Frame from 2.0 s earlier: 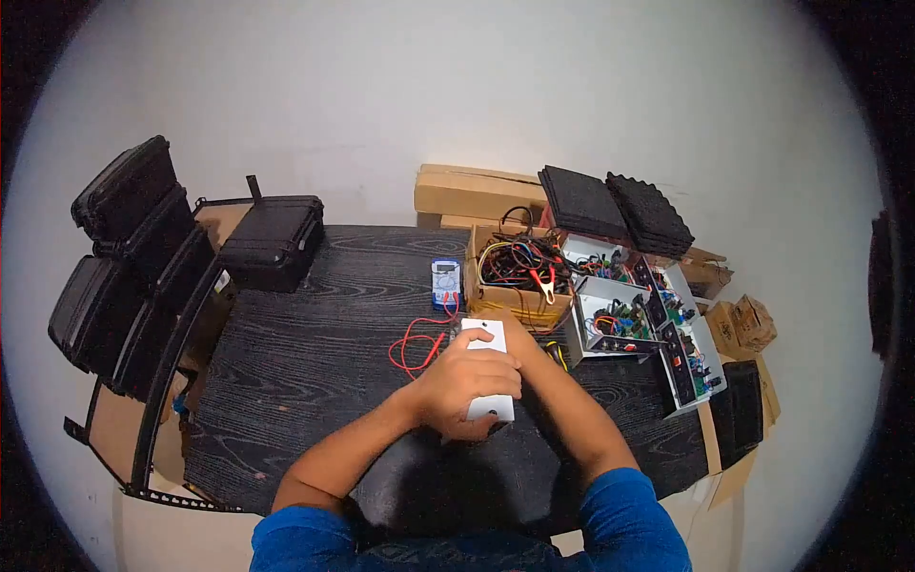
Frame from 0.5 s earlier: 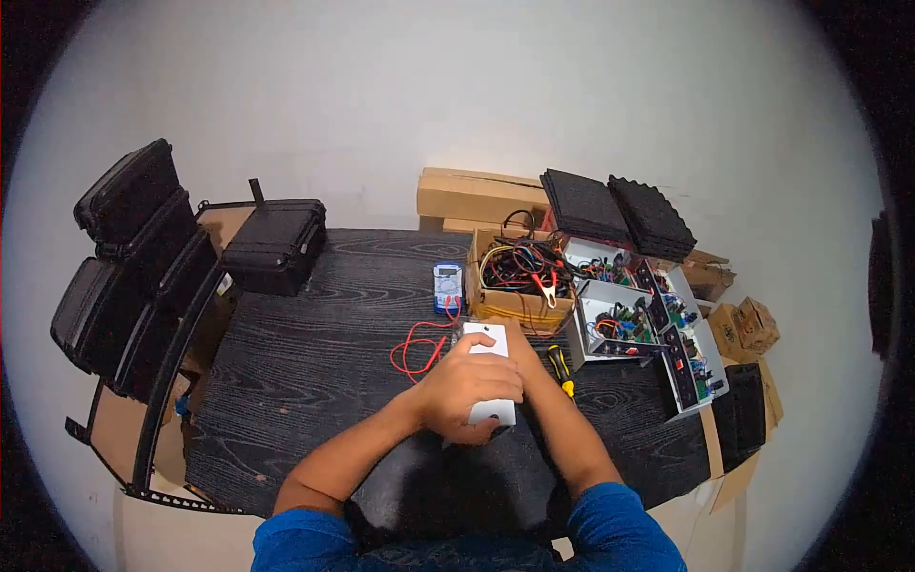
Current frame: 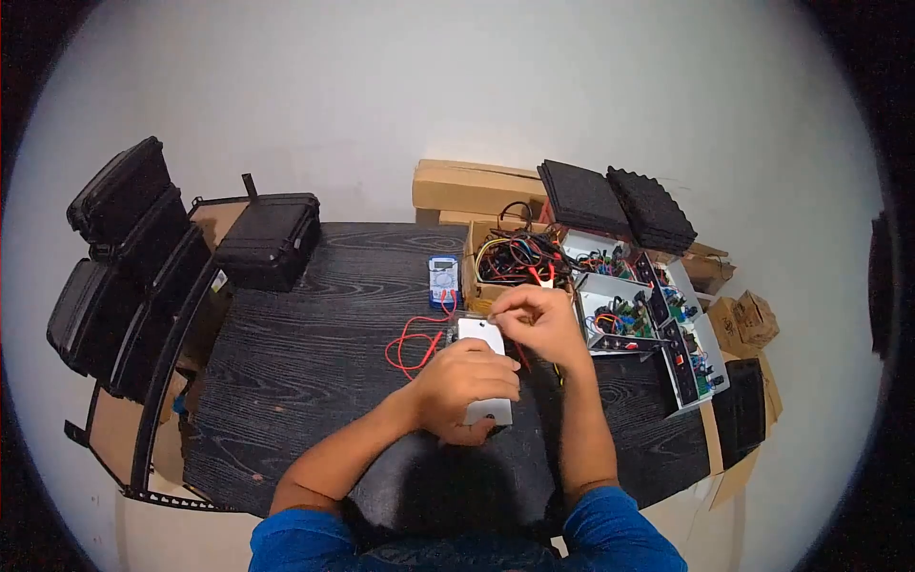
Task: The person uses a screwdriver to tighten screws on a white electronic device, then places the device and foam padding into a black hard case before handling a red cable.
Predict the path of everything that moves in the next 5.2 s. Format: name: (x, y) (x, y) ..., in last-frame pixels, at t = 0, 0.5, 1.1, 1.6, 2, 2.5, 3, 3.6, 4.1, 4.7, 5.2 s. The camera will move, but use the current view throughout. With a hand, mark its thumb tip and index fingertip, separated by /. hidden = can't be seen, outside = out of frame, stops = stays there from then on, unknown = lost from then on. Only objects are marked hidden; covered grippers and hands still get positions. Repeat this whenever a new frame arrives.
yellow and black screwdriver: (559, 376) (559, 376) (559, 376) (559, 376) (559, 376) (559, 376) (559, 376) (571, 349) (607, 379) (598, 387) (584, 386)
right hand: (502, 318)/(497, 311) (488, 326)/(483, 318) (484, 328)/(484, 314) (485, 328)/(486, 313) (484, 326)/(487, 316) (480, 326)/(486, 315) (532, 328)/(542, 324) (571, 352)/(579, 326) (622, 372)/(633, 306) (607, 397)/(630, 318) (578, 400)/(570, 360)

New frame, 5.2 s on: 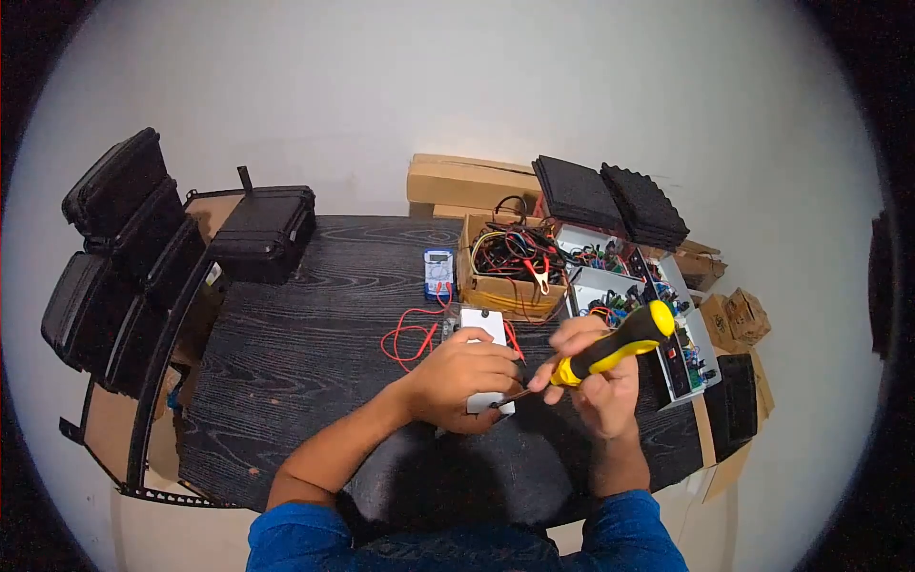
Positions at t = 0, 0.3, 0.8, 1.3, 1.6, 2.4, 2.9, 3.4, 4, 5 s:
yellow and black screwdriver: (592, 359) (593, 358) (593, 355) (592, 360) (581, 347) (578, 345) (578, 348) (578, 352) (608, 339) (554, 251)
right hand: (577, 385)/(568, 347) (564, 388)/(591, 344) (568, 384)/(590, 338) (568, 394)/(578, 342) (560, 375)/(557, 328) (577, 366)/(558, 322) (561, 375)/(564, 327) (564, 373)/(556, 331) (625, 361)/(600, 318) (531, 262)/(544, 241)

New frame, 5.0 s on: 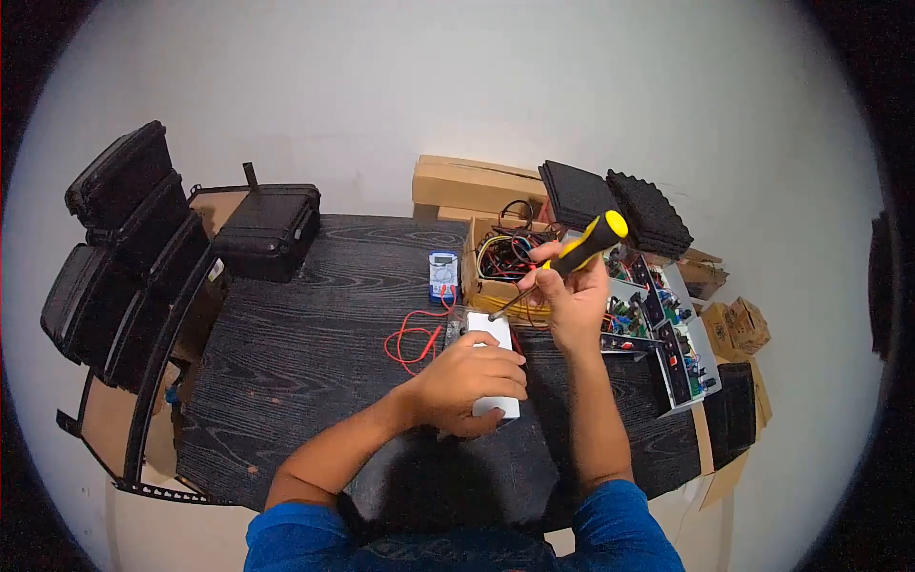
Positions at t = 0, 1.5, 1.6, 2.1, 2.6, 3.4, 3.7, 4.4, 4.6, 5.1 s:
left hand: (497, 415)/(522, 396) (495, 439)/(525, 395) (498, 435)/(524, 396) (505, 417)/(523, 396) stops
right hand: (540, 268)/(553, 247) (547, 264)/(549, 237) (545, 266)/(553, 237) (551, 266)/(552, 240) (549, 265)/(549, 241) (548, 262)/(541, 238) (535, 263)/(553, 239) (558, 260)/(540, 235) (543, 262)/(543, 238) (533, 263)/(535, 240)

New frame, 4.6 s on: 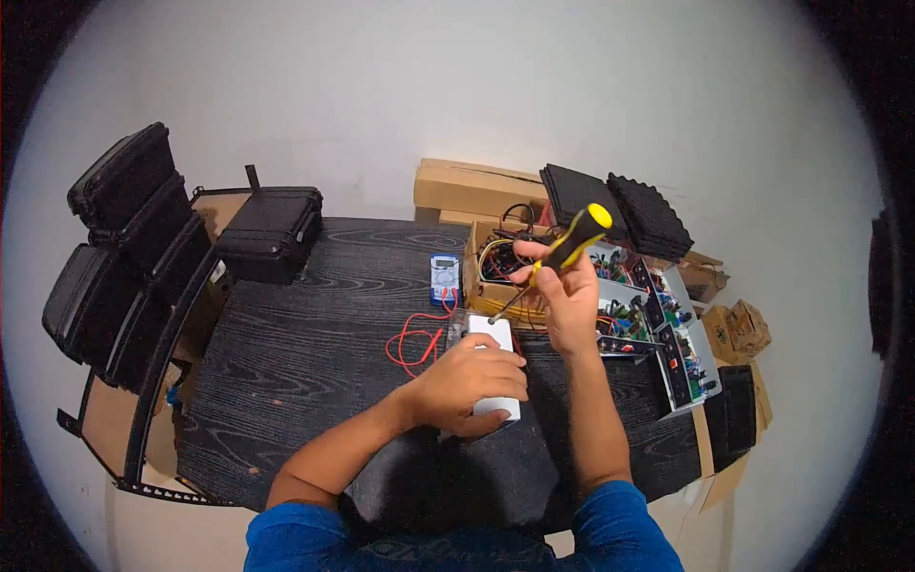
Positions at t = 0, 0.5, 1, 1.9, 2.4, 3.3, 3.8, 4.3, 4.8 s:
white electronic device: (490, 372) (491, 372) (491, 371) (490, 372) (489, 371) (426, 377) (388, 398) (386, 399) (340, 398)
yellow and black screwdriver: (559, 255) (556, 253) (593, 278) (530, 355) stops
small black screw: (492, 322) (491, 321) (490, 321) (490, 321) (489, 322) (401, 317) hidden hidden hidden
left hand: (503, 416)/(523, 398) (502, 414)/(524, 398) (499, 414)/(523, 398) (499, 413)/(523, 396) (500, 413)/(523, 397) (414, 392)/(438, 376) (326, 380)/(349, 350) (334, 387)/(349, 357) (312, 391)/(305, 354)
right hand: (543, 265)/(544, 241) (534, 267)/(536, 244) (586, 282)/(573, 270) (527, 360)/(534, 344) (522, 393)/(533, 363) (473, 425)/(472, 397) (454, 452)/(451, 403) (451, 456)/(445, 414) (403, 463)/(389, 416)

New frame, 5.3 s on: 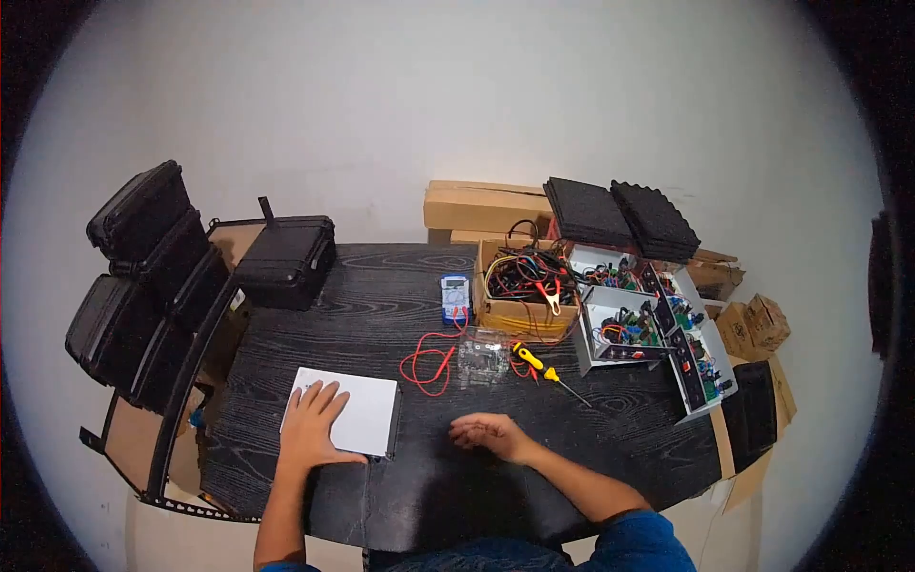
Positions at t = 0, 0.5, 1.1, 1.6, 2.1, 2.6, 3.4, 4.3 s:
white electronic device: (343, 413) (344, 374) (345, 356) stops
black hard case: (113, 326) (113, 326) (113, 326) (113, 326) (113, 329) (106, 338) (185, 404) (235, 455)
left hand: (365, 464)/(342, 396) (361, 416)/(343, 352) (357, 397)/(343, 348) (112, 398)/(86, 388) (116, 384)/(98, 372) (102, 390)/(91, 376) (183, 486)/(177, 486) (236, 511)/(203, 488)
right hand: (465, 433)/(451, 424) (483, 416)/(461, 412) (486, 410)/(464, 409) (488, 407)/(465, 408) (487, 404)/(466, 403) (483, 406)/(465, 404) (484, 412)/(467, 410) (482, 415)/(465, 413)

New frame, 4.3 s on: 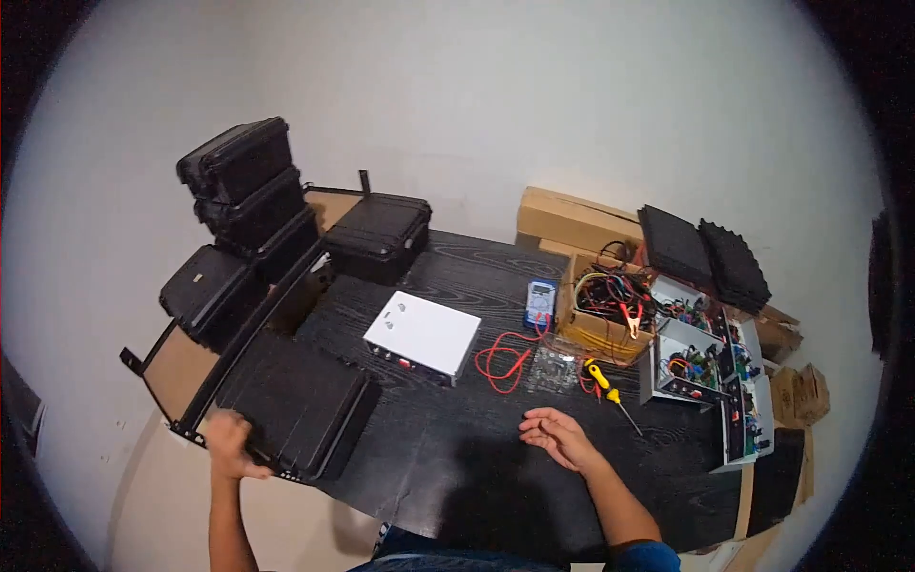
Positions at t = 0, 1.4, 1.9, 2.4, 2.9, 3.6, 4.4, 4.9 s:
black hard case: (292, 408) (481, 470) (533, 478) (544, 430) (543, 418) (541, 418) (547, 395) (547, 383)
left hand: (276, 461)/(247, 432) (405, 497)/(404, 441) (462, 536)/(482, 456) (480, 492)/(496, 427) (475, 478)/(489, 437) (469, 478)/(479, 461) (504, 265)/(500, 239) (516, 315)/(495, 280)
right hand: (544, 420)/(528, 415) (523, 547)/(541, 485) (551, 569)/(560, 526) (572, 514)/(572, 482) (564, 505)/(559, 467) (553, 504)/(541, 460) (618, 434)/(613, 396) (617, 432)/(614, 396)

